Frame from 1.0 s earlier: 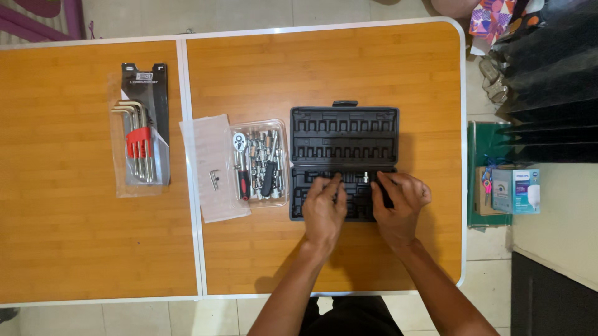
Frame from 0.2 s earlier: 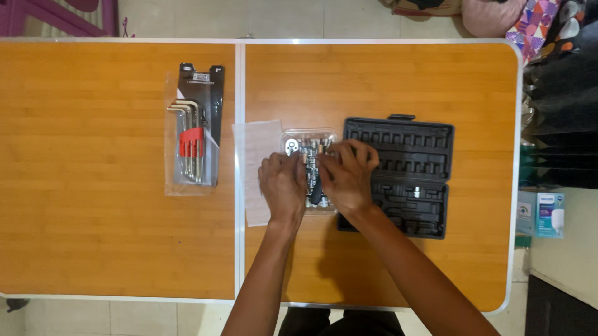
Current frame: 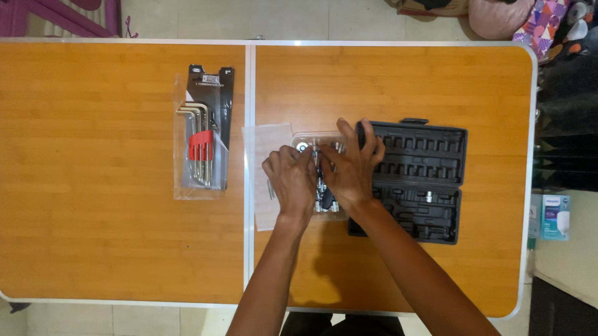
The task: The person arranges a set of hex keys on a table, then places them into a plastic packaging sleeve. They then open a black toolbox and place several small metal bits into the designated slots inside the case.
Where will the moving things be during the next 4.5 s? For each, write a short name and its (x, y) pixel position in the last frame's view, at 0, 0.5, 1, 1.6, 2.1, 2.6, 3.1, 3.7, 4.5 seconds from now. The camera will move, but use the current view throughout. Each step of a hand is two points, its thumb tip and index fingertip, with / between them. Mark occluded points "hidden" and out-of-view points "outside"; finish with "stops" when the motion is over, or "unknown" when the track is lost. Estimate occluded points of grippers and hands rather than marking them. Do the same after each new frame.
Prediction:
small chrome socket: hidden hidden (317, 164) (325, 171) (362, 184) (387, 202) (399, 226) (395, 210) (396, 206)
left hand: (309, 161)/(312, 148) (302, 170)/(308, 163) (310, 173)/(312, 162) (315, 175)/(321, 165) (353, 184)/(356, 173) (379, 201)/(385, 194) (393, 226)/(391, 223) (392, 215)/(392, 206) (390, 211)/(391, 200)
right hand: (323, 161)/(320, 149) (331, 165)/(322, 149) (323, 171)/(323, 161) (329, 180)/(332, 164) (358, 194)/(370, 186) (383, 214)/(396, 203) (402, 235)/(404, 230) (398, 221)/(400, 215) (396, 216)/(399, 209)

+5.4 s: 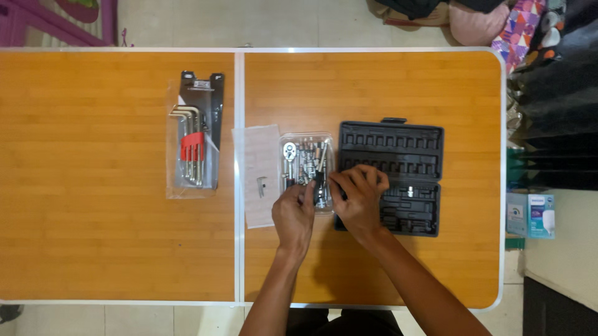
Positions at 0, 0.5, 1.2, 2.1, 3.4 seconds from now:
left hand: (312, 183)/(308, 194) (297, 182)/(295, 172) (298, 182)/(298, 171) (298, 183)/(300, 171) (390, 191)/(392, 187)
right hand: (330, 182)/(332, 176) (313, 177)/(312, 161) (311, 179)/(308, 161) (311, 177)/(309, 172) (410, 187)/(406, 178)

